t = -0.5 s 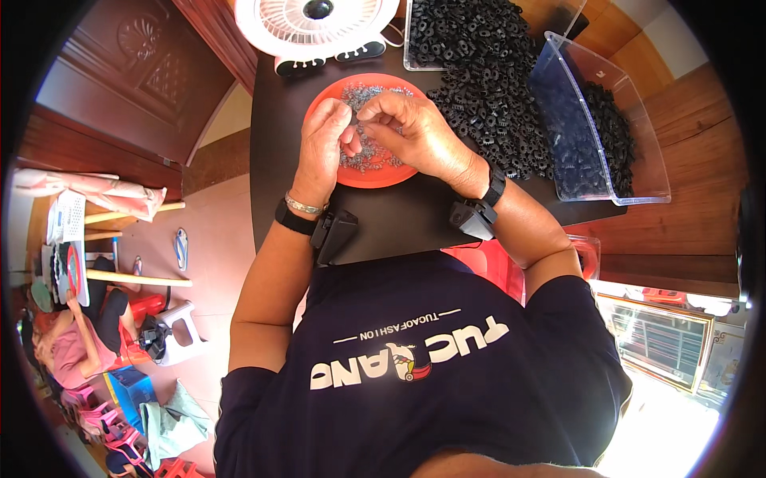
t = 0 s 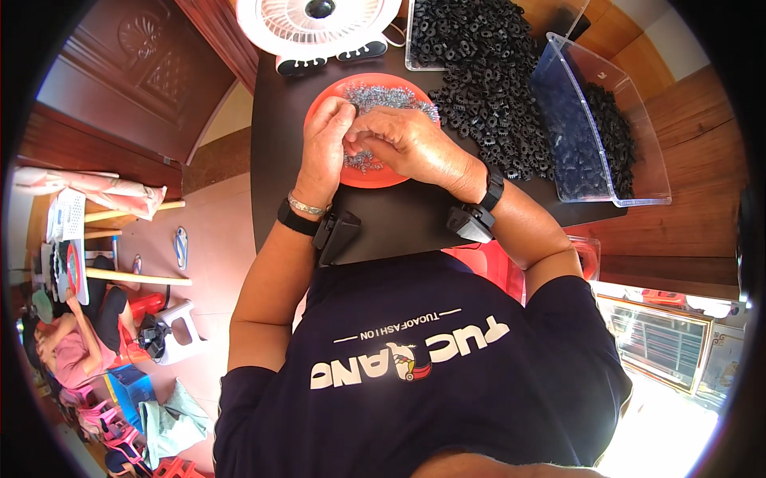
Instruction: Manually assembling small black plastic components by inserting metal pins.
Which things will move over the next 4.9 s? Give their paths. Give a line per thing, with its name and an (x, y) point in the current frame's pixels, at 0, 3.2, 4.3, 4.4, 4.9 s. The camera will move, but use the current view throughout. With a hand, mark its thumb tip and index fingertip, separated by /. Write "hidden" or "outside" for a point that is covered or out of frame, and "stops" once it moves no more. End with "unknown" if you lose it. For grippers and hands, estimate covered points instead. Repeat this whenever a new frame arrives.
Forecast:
right hand: (366, 142)/(357, 136) (390, 105)/(384, 95) (373, 125)/(367, 104) (386, 112)/(384, 99) (451, 82)/(450, 77)

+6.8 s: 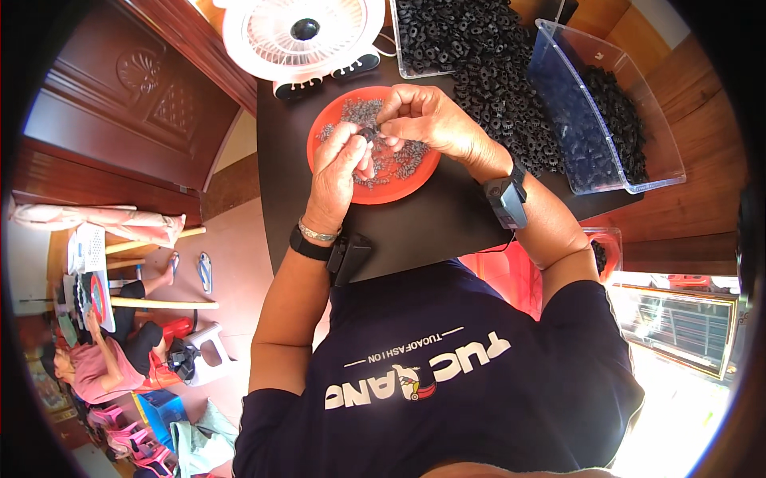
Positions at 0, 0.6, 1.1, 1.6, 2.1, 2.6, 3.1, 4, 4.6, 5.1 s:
black plastic ring housing: (366, 134) (368, 136) (372, 141) (348, 132) (352, 133) (360, 137) (353, 132) (371, 143) stops
small black plastic insert: (378, 130) (379, 133) (379, 140) (381, 114) (380, 123) hidden hidden hidden (377, 135) (376, 135)
left hand: (359, 135)/(369, 139) (360, 139)/(371, 138) (370, 141)/(371, 155) (341, 131)/(355, 135) (340, 131)/(356, 140) (347, 135)/(362, 139) (343, 135)/(356, 134) (368, 143)/(373, 155) (364, 141)/(371, 145) (360, 134)/(367, 151)
right hand: (383, 129)/(383, 126) (383, 129)/(377, 125) (384, 141)/(381, 137) (387, 116)/(372, 107) (380, 129)/(373, 122) (380, 115)/(377, 114) (374, 125)/(370, 127) (380, 140)/(374, 135) stops

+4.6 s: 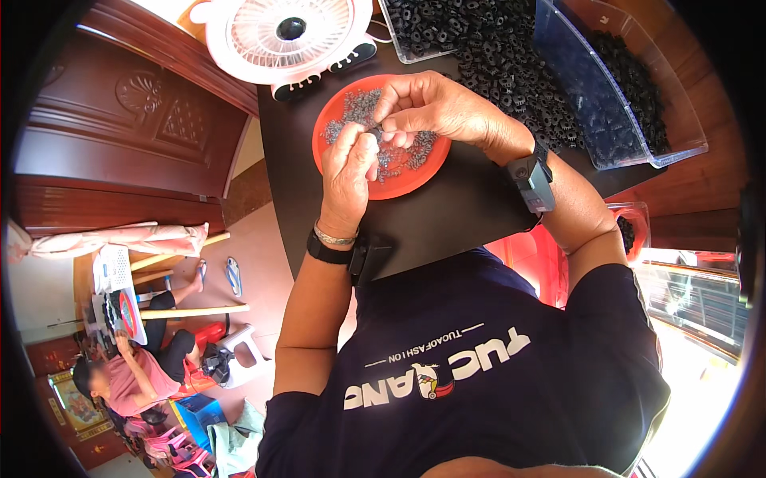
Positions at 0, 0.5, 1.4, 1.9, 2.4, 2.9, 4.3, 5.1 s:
black plastic ring housing: (373, 133) (371, 132) (362, 130) (357, 129) (364, 139) (361, 132) hidden hidden
left hand: (368, 135)/(377, 137) (362, 128)/(373, 145) (375, 138)/(374, 154) (350, 129)/(365, 136) (353, 133)/(370, 127) (348, 134)/(372, 133) (349, 131)/(370, 139) (366, 127)/(380, 130)
right hand: (386, 129)/(377, 124) (384, 128)/(378, 125) (395, 139)/(388, 132) (365, 138)/(357, 123) (368, 156)/(352, 127) (370, 154)/(357, 116) (457, 28)/(454, 18) (417, 78)/(402, 67)

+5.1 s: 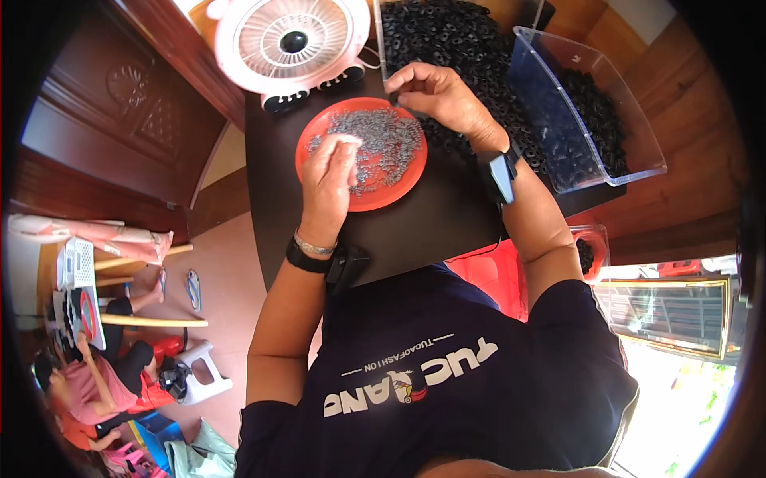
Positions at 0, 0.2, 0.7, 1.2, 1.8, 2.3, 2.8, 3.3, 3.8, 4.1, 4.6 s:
black plastic ring housing: (394, 98) (360, 143) (354, 142) (313, 133) (328, 138) (353, 143) (351, 143) (346, 140) (350, 143) (348, 137) hidden
small metal spring pin: hidden hidden hidden hidden (353, 142) (362, 122) (355, 135) (351, 135) hidden hidden hidden
left hand: (353, 142)/(364, 146) (353, 141)/(365, 145) (345, 140)/(358, 151) (304, 131)/(318, 144) (319, 135)/(332, 144) (344, 142)/(354, 149) (340, 141)/(357, 146) (333, 139)/(352, 145) (338, 141)/(353, 148) (328, 135)/(345, 148) (211, 161)/(228, 174)
right hand: (402, 103)/(391, 91) (370, 142)/(357, 131) (356, 158)/(348, 132) (363, 183)/(352, 170) (365, 150)/(363, 145) (370, 117)/(364, 126) (364, 133)/(359, 134) (362, 135)/(357, 129) (363, 136)/(361, 133) (363, 142)/(351, 125) (367, 142)/(361, 144)

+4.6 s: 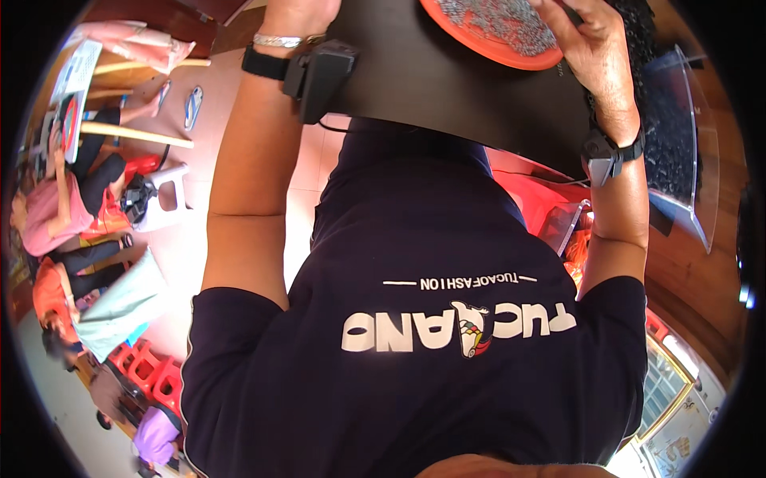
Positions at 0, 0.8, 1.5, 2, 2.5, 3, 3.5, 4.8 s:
black plastic ring housing: hidden hidden hidden (158, 191) (170, 190) (173, 190) (182, 189) (190, 144)
left hand: outside (188, 44)/(214, 47) (163, 99)/(186, 99) (147, 196)/(164, 185) (162, 200)/(178, 189) (164, 200)/(182, 187) (173, 197)/(191, 186) (177, 148)/(200, 145)
right hand: outside (506, 44)/(496, 33) (461, 75)/(447, 67) (450, 85)/(439, 77) (444, 90)/(435, 78) (456, 118)/(441, 93) (469, 128)/(449, 83) (444, 134)/(432, 92)

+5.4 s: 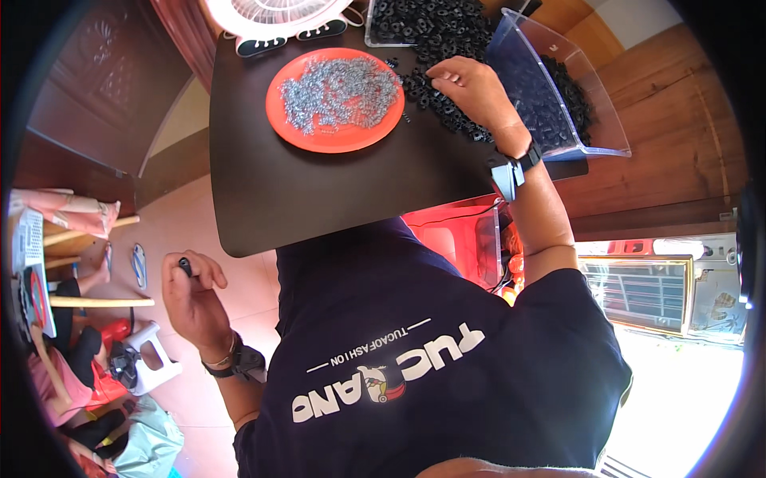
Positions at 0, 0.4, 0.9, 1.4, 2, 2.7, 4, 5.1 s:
black plastic ring housing: (186, 265) (265, 208) (301, 185) (301, 191) (299, 190) (323, 176) (313, 185) (325, 206)
small black plastic insert: hidden hidden hidden hidden hidden (358, 120) (326, 174) (335, 203)
left hand: (171, 268)/(193, 270) (253, 202)/(269, 214) (295, 182)/(307, 194) (294, 188)/(305, 197) (292, 188)/(304, 198) (315, 177)/(328, 186) (309, 187)/(314, 192) (318, 205)/(320, 213)
right hand: (438, 83)/(433, 73) (413, 99)/(415, 89) (422, 80)/(423, 74) (412, 62)/(406, 56) (412, 53)/(414, 50) (366, 120)/(351, 117) (336, 168)/(323, 163) (340, 201)/(331, 190)

